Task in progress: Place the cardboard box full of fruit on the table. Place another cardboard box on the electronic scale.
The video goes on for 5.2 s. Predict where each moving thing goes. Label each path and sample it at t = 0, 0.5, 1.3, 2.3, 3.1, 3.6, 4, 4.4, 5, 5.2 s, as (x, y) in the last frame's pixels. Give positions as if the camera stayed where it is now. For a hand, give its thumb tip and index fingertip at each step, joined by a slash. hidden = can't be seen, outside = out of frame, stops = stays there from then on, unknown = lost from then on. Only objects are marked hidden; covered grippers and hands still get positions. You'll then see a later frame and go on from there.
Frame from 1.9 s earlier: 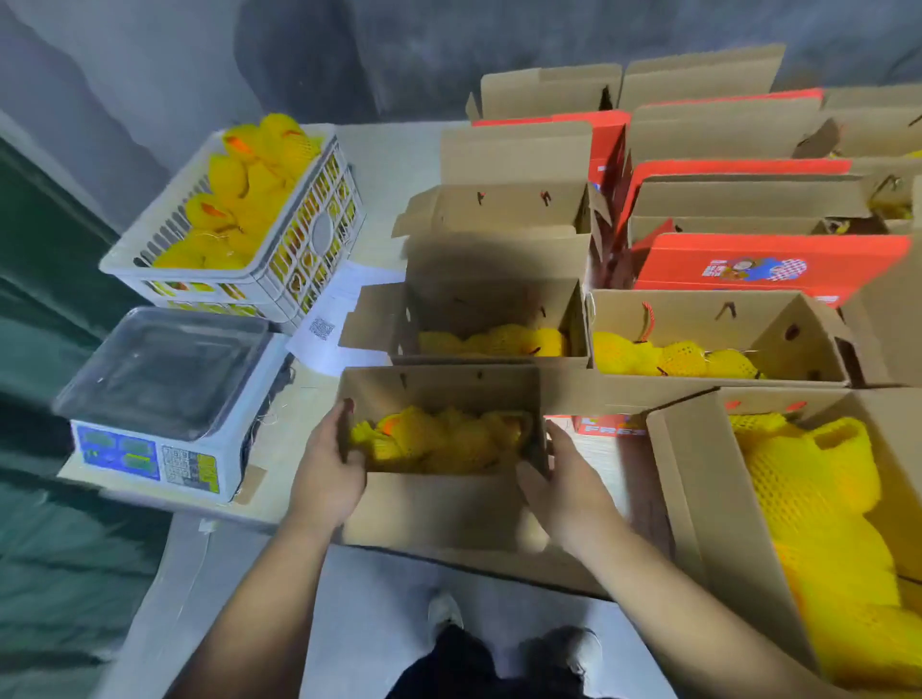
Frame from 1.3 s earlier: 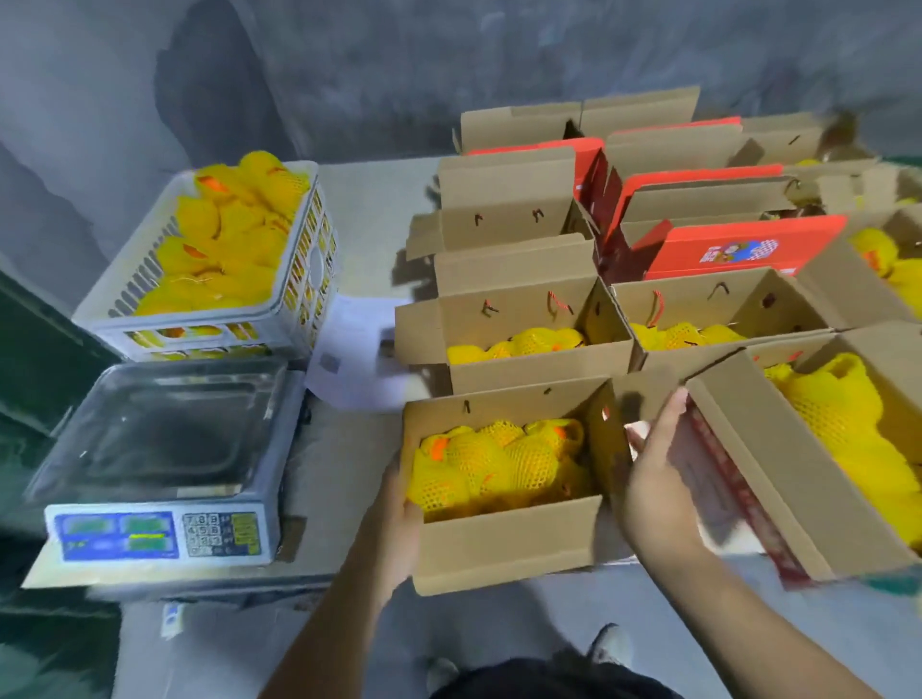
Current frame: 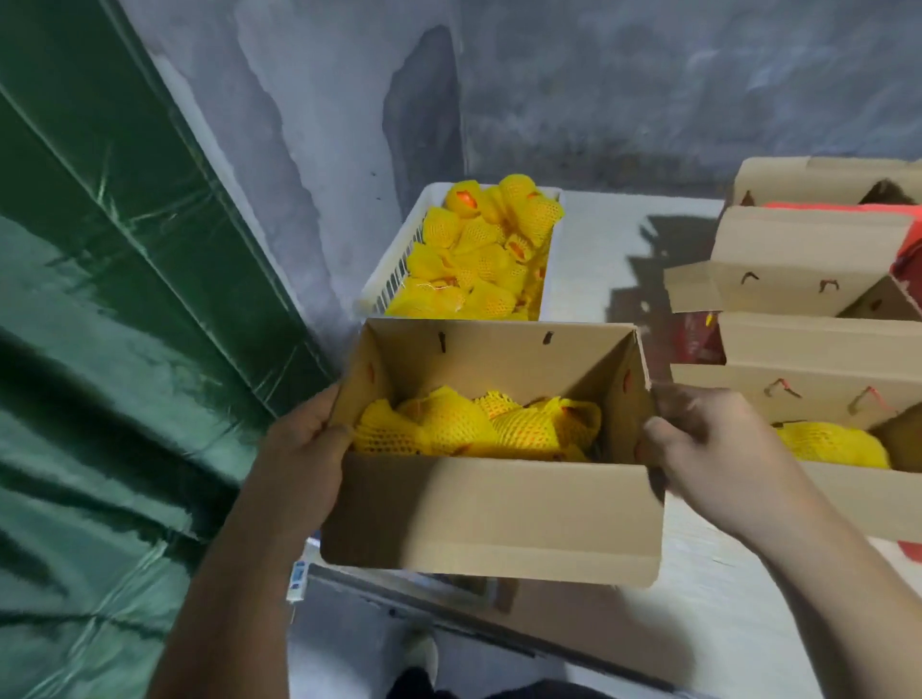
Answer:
open cardboard fruit box: (493, 447) (431, 413) (434, 400) stops
fruit in yellow foam net: hidden hidden hidden hidden (382, 223) (424, 253) (428, 252) (426, 244) (439, 265) (426, 251)
fruit in yellow foam net: hidden hidden hidden hidden hidden hidden hidden (478, 295) (489, 313) (482, 296)
left hand: (347, 423)/(382, 380) (295, 364)/(326, 341) (268, 437)/(262, 379) (220, 456)/(240, 444) (398, 249)/(413, 248) (404, 260)/(414, 257) (413, 259)/(417, 249) (433, 208)/(433, 222) (460, 251)/(445, 242) (451, 243)/(435, 227)
right hand: (653, 429)/(641, 446) (481, 378)/(484, 407) (371, 482)/(389, 422) (275, 494)/(272, 465) (429, 259)/(437, 241) (423, 282)/(423, 252) (417, 270)/(436, 253) (431, 198)/(432, 222) (504, 344)/(496, 314) (480, 333)/(491, 309)

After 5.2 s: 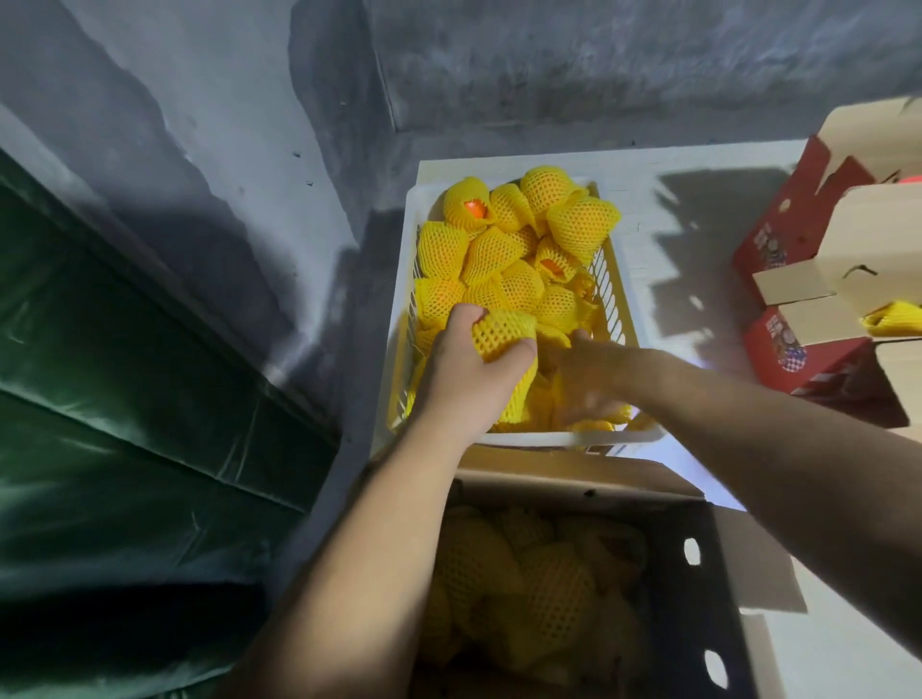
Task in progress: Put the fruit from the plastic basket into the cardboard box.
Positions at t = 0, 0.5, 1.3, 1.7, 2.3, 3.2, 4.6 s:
fruit in yellow foam net: (503, 360) (473, 682) hidden hidden hidden hidden hidden
fruit in yellow foam net: (576, 392) (615, 646) outside outside outside hidden hidden
fruit in yellow foam net: (582, 226) (582, 226) (582, 226) (582, 226) (582, 226) (582, 226) (566, 217)
left hand: (532, 332)/(492, 301) (518, 629)/(479, 476) outside outside outside outside (535, 285)/(544, 278)
right hand: (559, 421)/(553, 372) (607, 467)/(590, 449) outside outside (543, 672)/(621, 553) outside (548, 256)/(572, 205)

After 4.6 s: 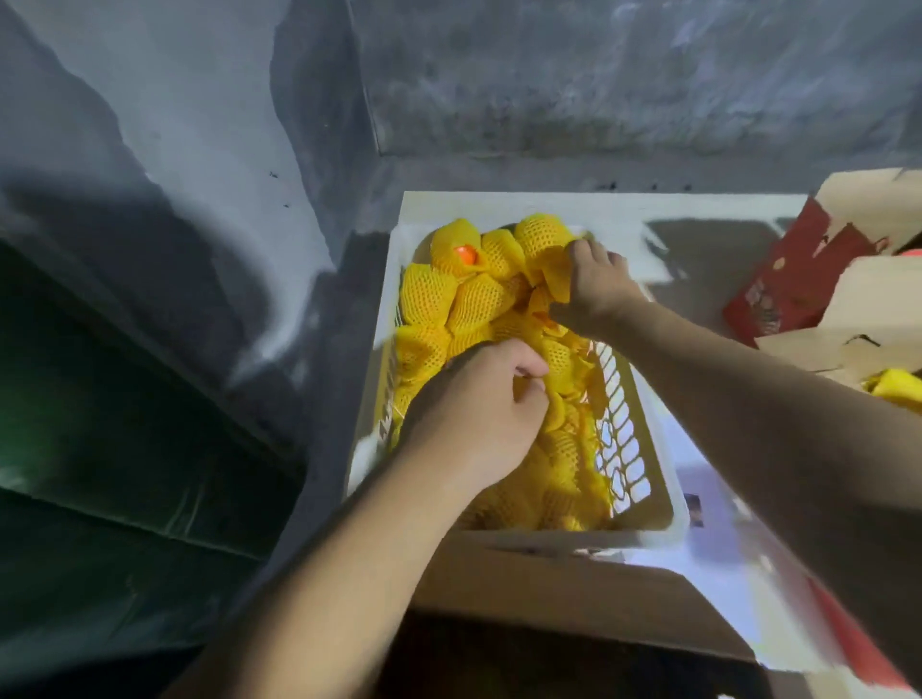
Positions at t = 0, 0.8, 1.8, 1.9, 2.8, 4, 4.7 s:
fruit in yellow foam net: (565, 274) (486, 371) (343, 609) (334, 653) (401, 684) stops
fruit in yellow foam net: (543, 239) (524, 285) (470, 655) outside outside outside outside
left hand: (540, 371)/(550, 360) (483, 308)/(468, 324) outside/(290, 635) outside outside unknown
right hand: (545, 315)/(572, 261) (520, 303)/(523, 255) outside/(412, 603) outside unknown

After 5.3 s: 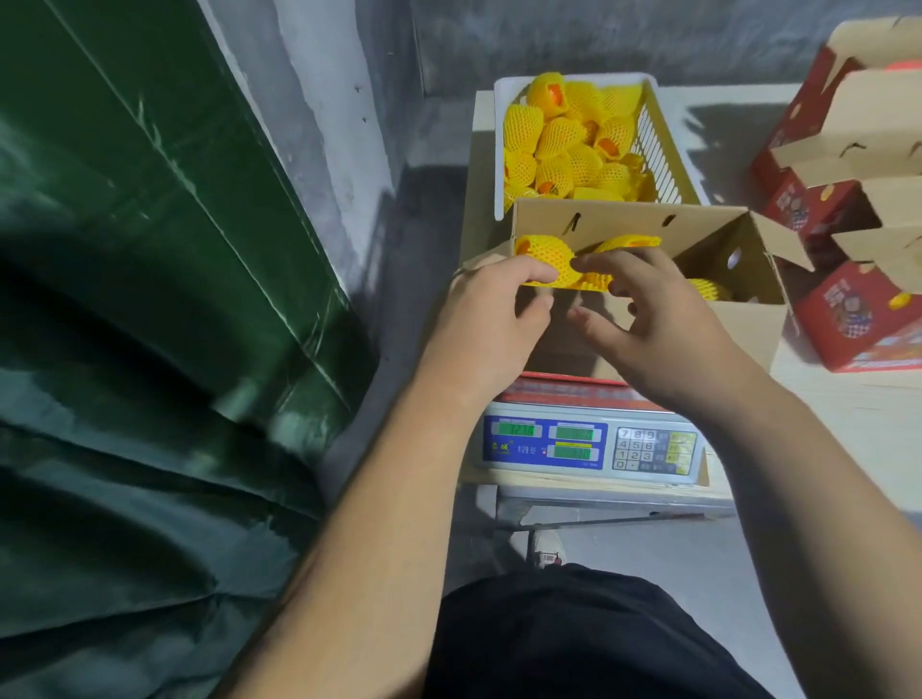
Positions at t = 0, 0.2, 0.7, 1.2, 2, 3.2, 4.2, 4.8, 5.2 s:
fruit in yellow foam net: hidden hidden hidden (594, 196) (588, 180) (553, 195) (567, 271) hidden hidden
fruit in yellow foam net: hidden hidden hidden (561, 161) (561, 161) (560, 173) (663, 220) (594, 245) (603, 268)
left hand: (544, 292)/(554, 270) (561, 298)/(573, 275) (607, 221)/(619, 206) (576, 163)/(583, 156) (600, 168)/(560, 132) (588, 156)/(549, 134) (590, 214)/(564, 167) (611, 287)/(604, 219) (619, 322)/(619, 218)
right hand: (572, 309)/(574, 263) (579, 317)/(578, 273) (633, 237)/(622, 202) (607, 176)/(589, 156) (598, 126)/(587, 140) (557, 182)/(543, 162) (686, 192)/(678, 168) (613, 214)/(631, 214) (627, 244)/(651, 263)

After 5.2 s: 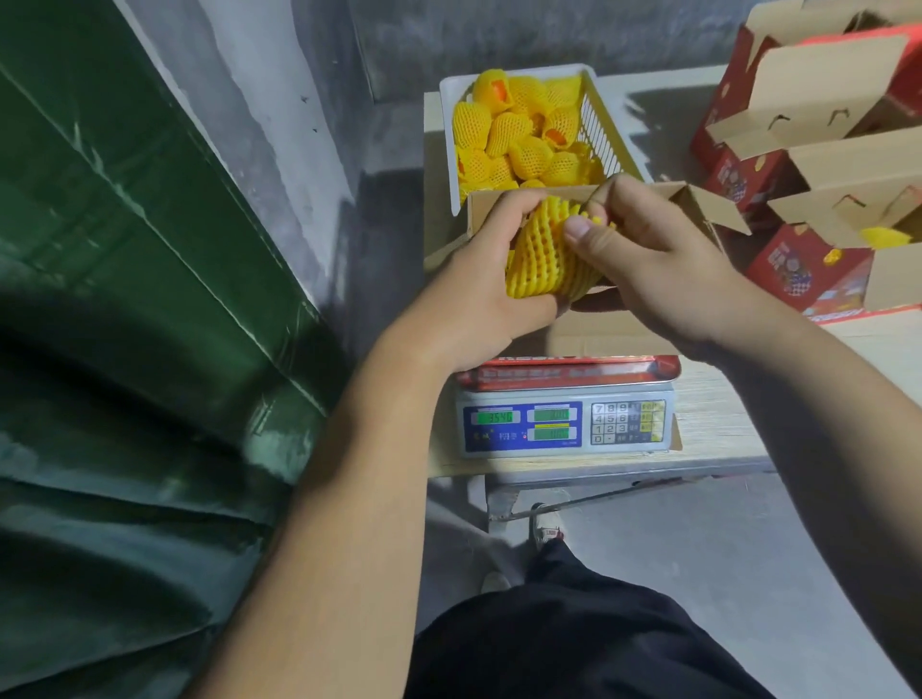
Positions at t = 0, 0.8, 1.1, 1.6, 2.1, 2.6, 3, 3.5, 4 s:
fruit in yellow foam net: (552, 251) (634, 233) (605, 273) stops
fruit in yellow foam net: hidden hidden hidden hidden hidden hidden (508, 223) (513, 214) (536, 127)
left hand: (570, 299)/(559, 201) (513, 250)/(508, 204) (508, 262)/(516, 235) (506, 249)/(514, 231) (526, 219)/(536, 205) (517, 155)/(520, 161) (517, 168)/(514, 172) (512, 172)/(517, 166) (502, 167)/(496, 138)
right hand: (568, 223)/(591, 239) (605, 232)/(630, 195) (621, 236)/(623, 212) (528, 263)/(520, 238) (551, 214)/(539, 200) (544, 173)/(540, 150) (525, 228)/(492, 208) (518, 215)/(490, 208) (534, 147)/(533, 108)

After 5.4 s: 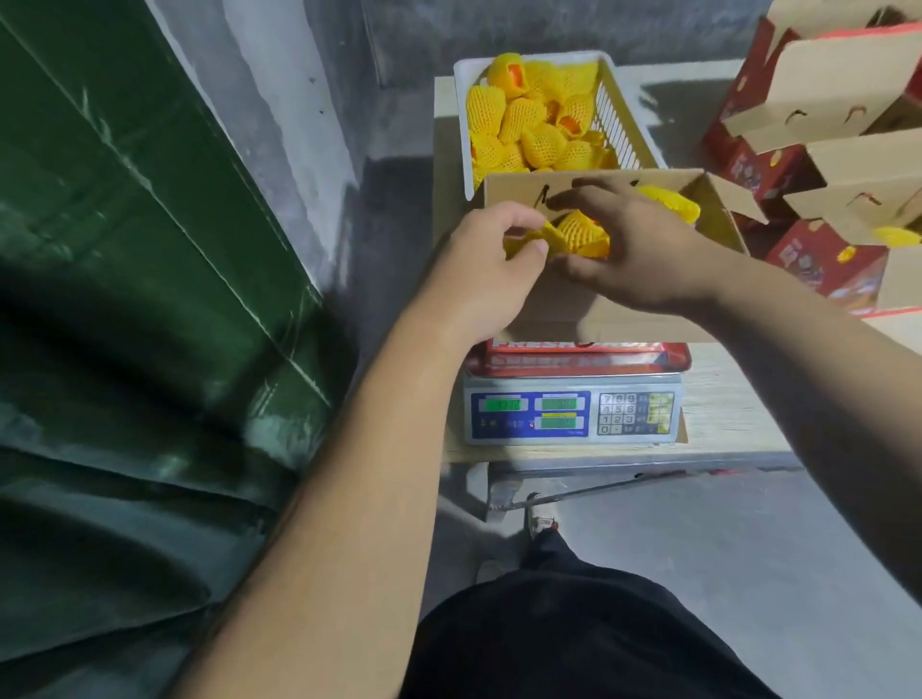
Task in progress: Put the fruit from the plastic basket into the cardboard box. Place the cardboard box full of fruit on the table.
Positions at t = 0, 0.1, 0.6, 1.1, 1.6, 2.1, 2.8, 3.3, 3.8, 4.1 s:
open cardboard fruit box: (608, 262) (608, 262) (608, 262) (608, 262) (609, 263) (607, 294) outside outside outside outside
fruit in yellow foam net: (666, 206) (666, 206) (666, 206) (631, 221) outside stops
left hand: (541, 236)/(546, 215) (540, 237)/(544, 220) (523, 263)/(526, 246) (500, 249)/(501, 221) (513, 237)/(507, 231) (500, 239)/(521, 225) (855, 272)/(906, 271) outside outside outside
right hand: (559, 263)/(556, 205) (552, 256)/(551, 203) (566, 258)/(564, 212) (613, 248)/(620, 203) (702, 241)/(707, 238) (756, 263)/(730, 260) outside outside outside outside

